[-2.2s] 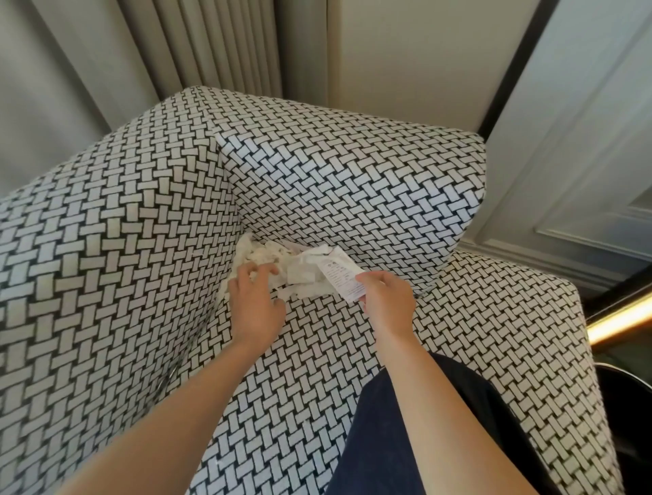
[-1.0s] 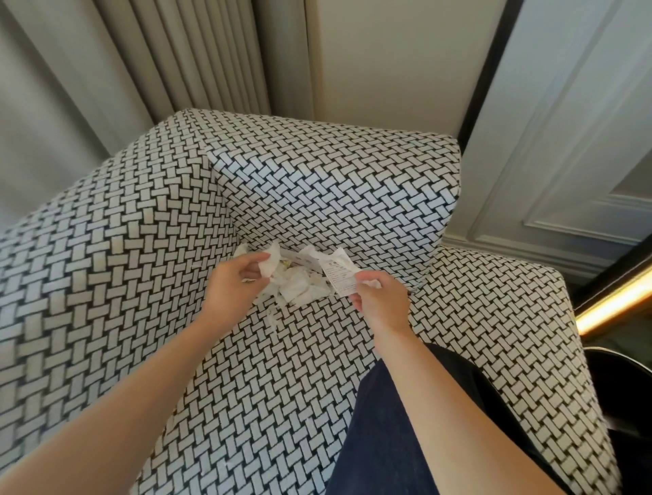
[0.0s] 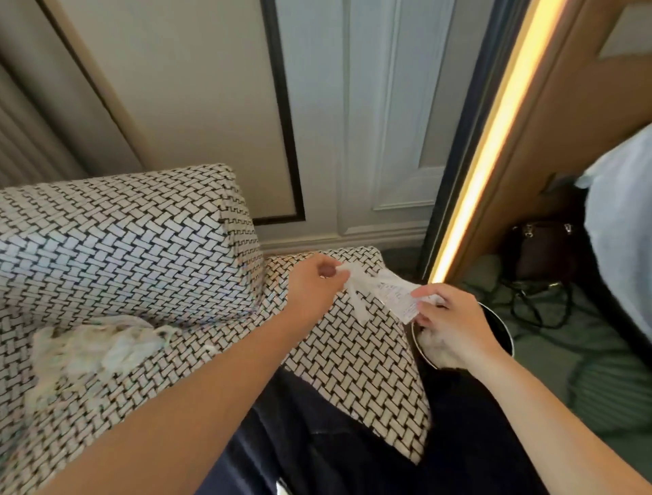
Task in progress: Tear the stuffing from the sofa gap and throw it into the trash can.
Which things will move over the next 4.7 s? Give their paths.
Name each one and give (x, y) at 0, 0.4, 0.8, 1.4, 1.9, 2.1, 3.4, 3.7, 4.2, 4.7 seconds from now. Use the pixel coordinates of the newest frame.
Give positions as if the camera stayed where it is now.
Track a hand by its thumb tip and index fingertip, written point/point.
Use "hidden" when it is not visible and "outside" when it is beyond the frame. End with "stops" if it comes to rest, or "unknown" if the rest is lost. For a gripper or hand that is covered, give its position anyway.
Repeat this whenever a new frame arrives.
white printed paper label: (397, 295) (481, 315) (487, 333) hidden hidden hidden hidden hidden hidden hidden
small torn white tissue: (357, 285) (447, 294) (455, 327) hidden hidden hidden hidden hidden hidden hidden
white square pad: hidden hidden hidden hidden hidden hidden (123, 349) (113, 346) (158, 307) (166, 308)
small white tissue wad: hidden hidden hidden hidden hidden hidden hidden hidden (143, 341) (124, 347)
left hand: (348, 270)/(344, 264) (437, 284)/(429, 280) (462, 313)/(453, 301) (434, 293)/(435, 284) (353, 269)/(360, 264) (270, 284)/(282, 276) (76, 383)/(84, 370) (79, 380)/(87, 368) (171, 364)/(169, 335) (141, 360)/(137, 349)
right hand: (420, 302)/(410, 296) (504, 321)/(488, 317) (506, 329)/(484, 324) (465, 297)/(457, 294) (360, 265)/(353, 260) (275, 274)/(270, 270) (114, 364)/(125, 348) (123, 320)/(117, 336) (176, 302)/(166, 306) (179, 307)/(171, 308)

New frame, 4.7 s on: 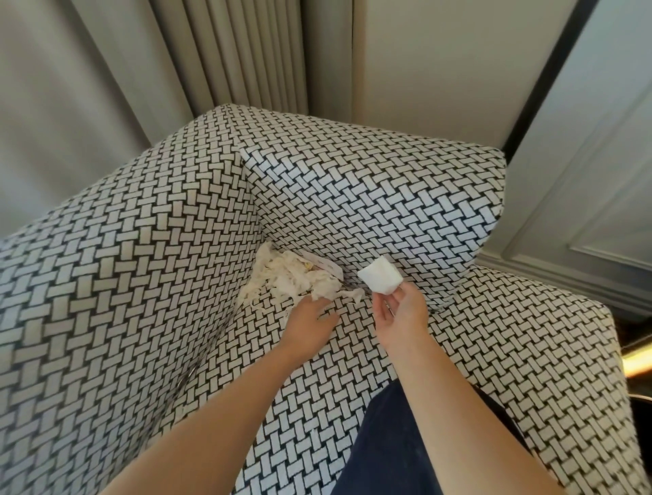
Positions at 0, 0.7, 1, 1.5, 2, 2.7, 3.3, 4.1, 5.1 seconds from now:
white square pad: (380, 276) (478, 289) (643, 373) outside outside hidden hidden hidden hidden
small white tissue wad: (325, 291) (410, 328) (547, 335) outside hidden hidden hidden hidden hidden
white card with gold lettering: (320, 264) (320, 264) (320, 264) hidden hidden hidden hidden (328, 261) (348, 276)
left hand: (337, 310)/(328, 296) (409, 333)/(433, 327) (556, 341)/(575, 328) outside outside outside (338, 267)/(355, 263) (282, 296)/(296, 288) (308, 273)/(313, 266)
right hand: (393, 280)/(384, 278) (477, 300)/(466, 296) outside/(632, 377) outside outside outside (379, 266)/(371, 268) (345, 262)/(339, 264) (384, 250)/(367, 260)

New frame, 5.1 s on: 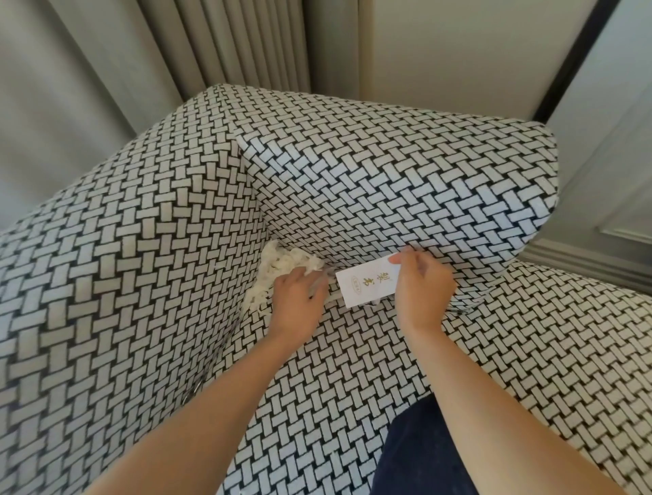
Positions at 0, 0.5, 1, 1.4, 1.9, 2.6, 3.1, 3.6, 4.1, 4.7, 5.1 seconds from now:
white card with gold lettering: (368, 281) (371, 275) (378, 271) (399, 260) (551, 316) outside outside outside outside outside outside
ragged white tissue piece: (309, 269) (299, 264) (312, 263) (363, 237) (622, 299) outside hidden hidden hidden hidden hidden
left hand: (321, 275)/(326, 265) (299, 270)/(310, 254) (306, 266)/(320, 244) (353, 239)/(372, 210) (605, 291)/(647, 279) outside outside outside outside outside outside
right hand: (408, 248)/(389, 260) (408, 261)/(397, 262) (431, 291)/(420, 270) (471, 302)/(464, 278) outside outside outside outside outside outside outside

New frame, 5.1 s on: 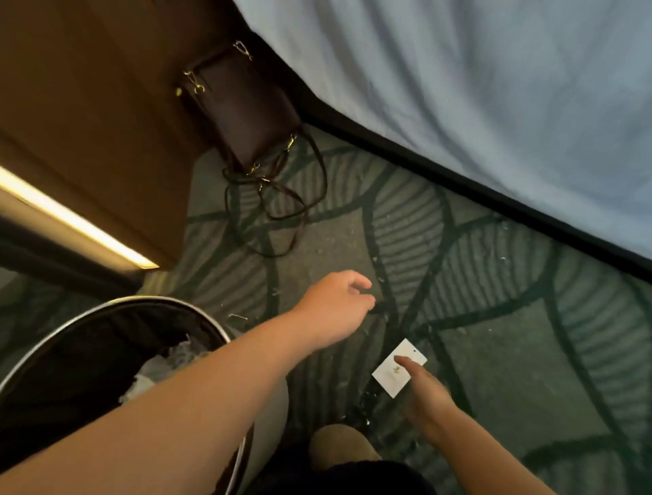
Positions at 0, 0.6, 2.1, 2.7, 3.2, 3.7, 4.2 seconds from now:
white card with gold lettering: (399, 367) (343, 279) hidden hidden hidden hidden hidden
left hand: (374, 292)/(377, 281) (308, 246)/(327, 236) unknown
right hand: (391, 359)/(388, 369) (332, 279)/(319, 280) unknown

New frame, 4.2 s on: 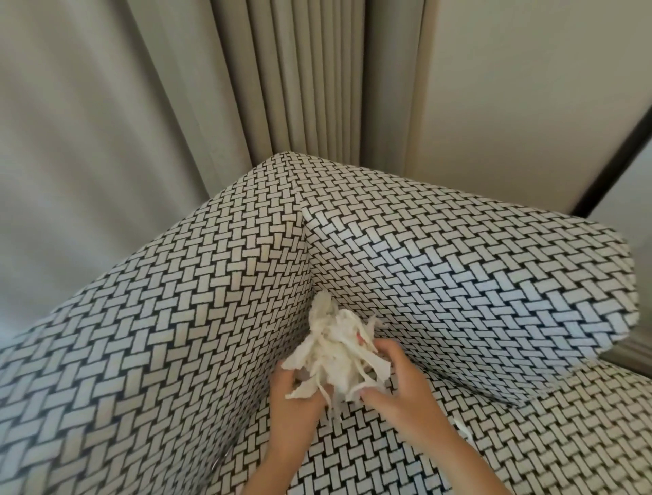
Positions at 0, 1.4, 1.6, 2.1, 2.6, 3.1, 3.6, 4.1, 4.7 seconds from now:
pile of shredded white tissue: (336, 352) (371, 399) (371, 399) (371, 399) (371, 399) (371, 399) (371, 399) (371, 399) (350, 385)
large crumpled white tissue: hidden (354, 419) (451, 405) outside outside hidden hidden hidden hidden
long thin white tissue strip: hidden (473, 460) outside outside outside hidden hidden hidden hidden
left hand: (339, 375)/(327, 350) (321, 412)/(336, 430) (418, 390)/(433, 409) outside outside outside outside (503, 408)/(509, 391) (327, 418)/(327, 381)
right hand: (349, 391)/(358, 348) (476, 437)/(483, 412) (606, 471)/(606, 443) outside outside outside outside outside/(625, 460) (379, 456)/(368, 416)

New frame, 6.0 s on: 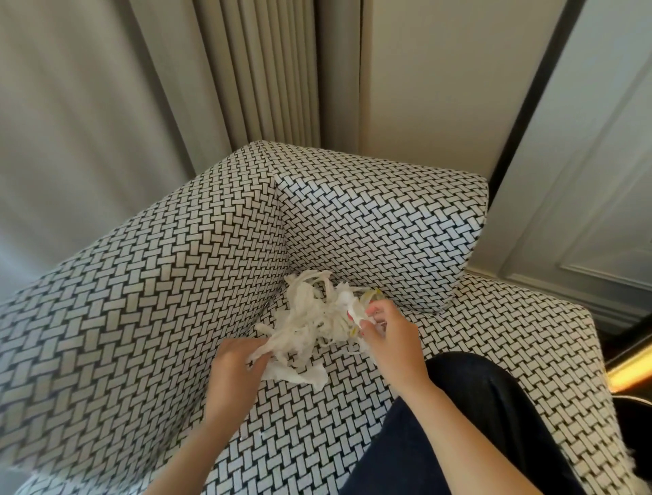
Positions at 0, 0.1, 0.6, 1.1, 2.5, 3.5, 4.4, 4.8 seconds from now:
frayed white tissue clump: (285, 340) (285, 332) (401, 268) outside hidden hidden hidden hidden
short white tissue strip: (357, 309) (358, 308) (475, 301) outside hidden hidden hidden hidden
elongated white tissue scrap: (297, 375) (297, 375) (297, 375) (297, 375) (297, 375) (297, 375) (297, 375) (283, 361)
left hand: (269, 354)/(269, 336) (269, 343)/(269, 326) (388, 268)/(383, 250) outside outside (301, 309)/(305, 295) (294, 384)/(284, 336) (279, 352)/(282, 344)
right hand: (362, 318)/(364, 308) (365, 318)/(364, 311) (501, 316)/(500, 309) outside outside (357, 313)/(351, 311) (358, 315)/(355, 312) (377, 307)/(371, 300)

